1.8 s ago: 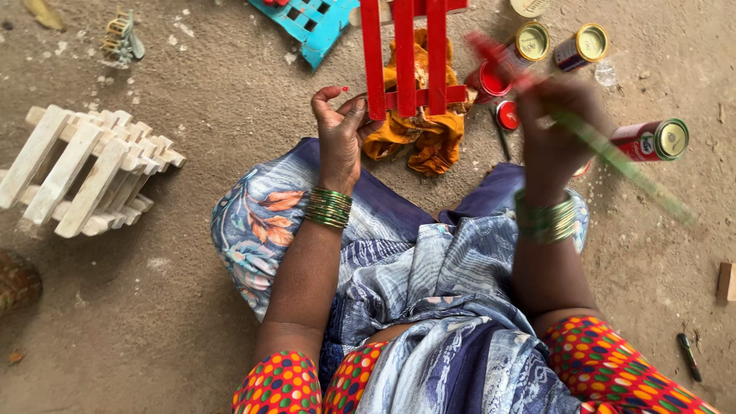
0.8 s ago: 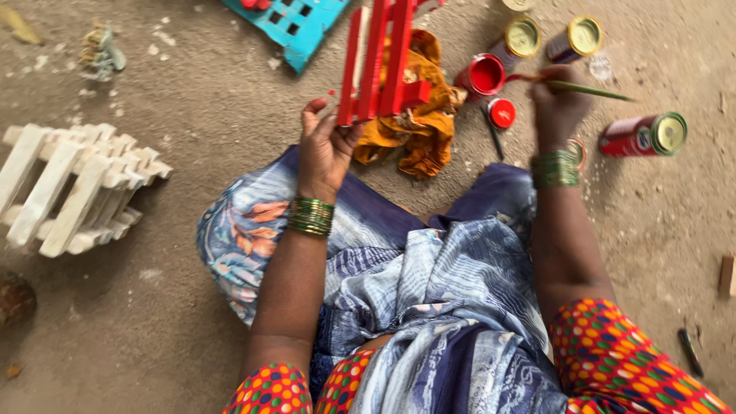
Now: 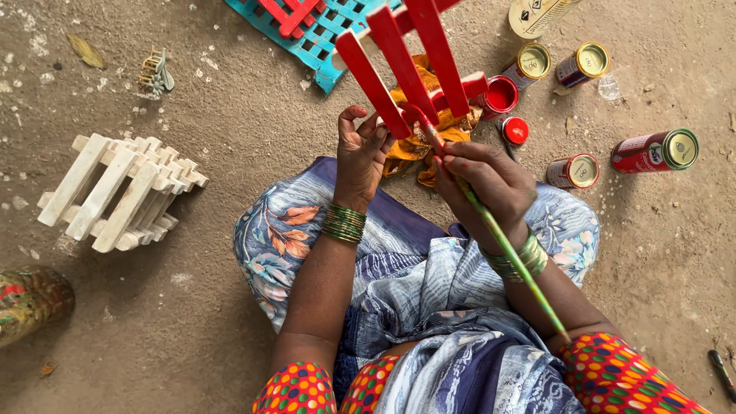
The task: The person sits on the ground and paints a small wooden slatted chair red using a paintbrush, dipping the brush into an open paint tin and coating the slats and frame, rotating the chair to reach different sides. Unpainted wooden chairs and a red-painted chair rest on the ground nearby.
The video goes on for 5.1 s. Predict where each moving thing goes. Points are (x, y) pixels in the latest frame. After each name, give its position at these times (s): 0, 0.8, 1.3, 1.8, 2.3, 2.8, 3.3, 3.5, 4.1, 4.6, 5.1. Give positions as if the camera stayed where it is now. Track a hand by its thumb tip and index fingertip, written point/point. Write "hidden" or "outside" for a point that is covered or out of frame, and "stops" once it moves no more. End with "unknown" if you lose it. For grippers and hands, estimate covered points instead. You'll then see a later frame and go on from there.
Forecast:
red slatted wooden chair piece: (405, 64) (402, 67) (408, 71) (413, 70) (406, 67) (422, 104) (413, 97) (415, 98) (437, 143) stops
green-handled paintbrush: (483, 216) (471, 216) (489, 215) (495, 207) (605, 147) (561, 116) (567, 114) (620, 101) (587, 126) (587, 141) (580, 154)
left hand: (383, 129)/(363, 111) (380, 131)/(362, 111) (381, 131)/(365, 110) (384, 130)/(367, 110) (372, 121)/(366, 110) (367, 122)/(355, 114) (356, 122)/(349, 117) (360, 123)/(351, 114) (386, 134)/(376, 122) stops
right hand: (438, 164)/(451, 163) (422, 165)/(434, 162) (433, 167)/(446, 165) (437, 155)/(452, 155) (539, 105)/(561, 110) (531, 102)/(539, 97) (543, 100)/(548, 96) (581, 83)/(590, 78) (497, 132)/(507, 121) (498, 132)/(510, 127) (489, 139)/(499, 135)

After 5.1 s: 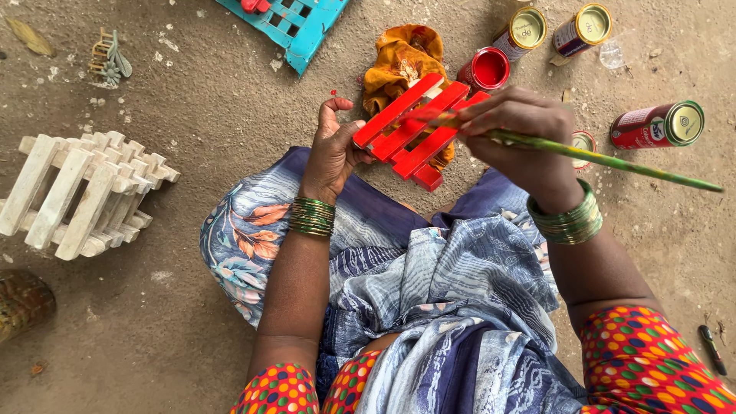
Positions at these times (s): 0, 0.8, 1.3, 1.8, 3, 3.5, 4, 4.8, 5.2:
red slatted wooden chair piece: (416, 127) (413, 129) (416, 126) (416, 127) (430, 98) (434, 97) (432, 95) (419, 84) (406, 87)
green-handled paintbrush: (558, 148) (570, 132) (592, 113) (570, 121) (543, 121) (515, 148) (528, 137) (579, 130) (637, 130)
left hand: (357, 120)/(347, 101) (358, 120)/(346, 101) (358, 119)/(346, 99) (359, 119)/(346, 98) (380, 127)/(357, 101) (381, 127)/(358, 100) (381, 124)/(359, 100) (370, 120)/(345, 98) (358, 123)/(337, 108)
right hand: (461, 131)/(471, 128) (475, 109)/(485, 103) (492, 94)/(506, 94) (483, 93)/(496, 96) (485, 79)/(491, 83) (459, 111)/(465, 117) (469, 96)/(475, 103) (506, 101)/(517, 101) (612, 115)/(637, 106)

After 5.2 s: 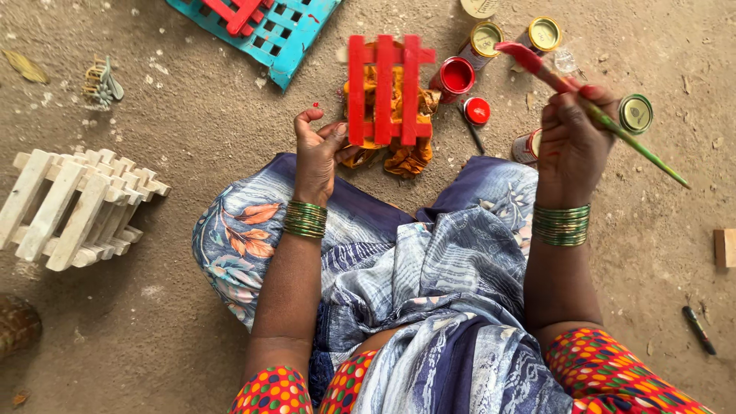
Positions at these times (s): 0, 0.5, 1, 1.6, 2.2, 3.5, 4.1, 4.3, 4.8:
red slatted wooden chair piece: (384, 91) (400, 103) (421, 101) (380, 95) (382, 94) (384, 100) (387, 98) (388, 97) (380, 102)
green-handled paintbrush: (591, 110) (567, 149) (505, 133) (537, 95) (509, 80) (472, 142) (504, 116) (492, 129) (478, 148)
left hand: (341, 126)/(321, 114) (354, 138)/(331, 124) (383, 135)/(359, 120) (353, 124)/(339, 102) (356, 117)/(335, 98) (360, 127)/(345, 112) stops
right hand: (568, 98)/(588, 89) (522, 125)/(538, 115) (469, 103)/(483, 93) (500, 73)/(510, 67) (479, 65)/(483, 62) (444, 117)/(450, 115) (472, 90)/(479, 88) (463, 103)/(469, 102) (446, 124)/(454, 124)

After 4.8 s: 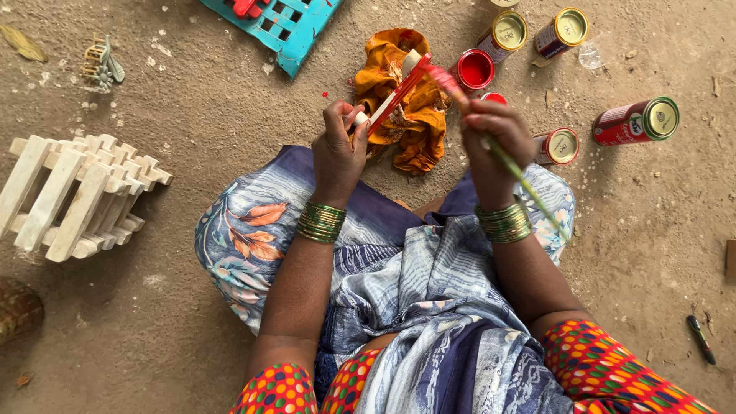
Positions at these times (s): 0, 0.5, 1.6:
green-handled paintbrush: (495, 149) (463, 180) (534, 86)
right hand: (461, 121)/(470, 123) (428, 152)/(431, 150) (501, 70)/(505, 65)

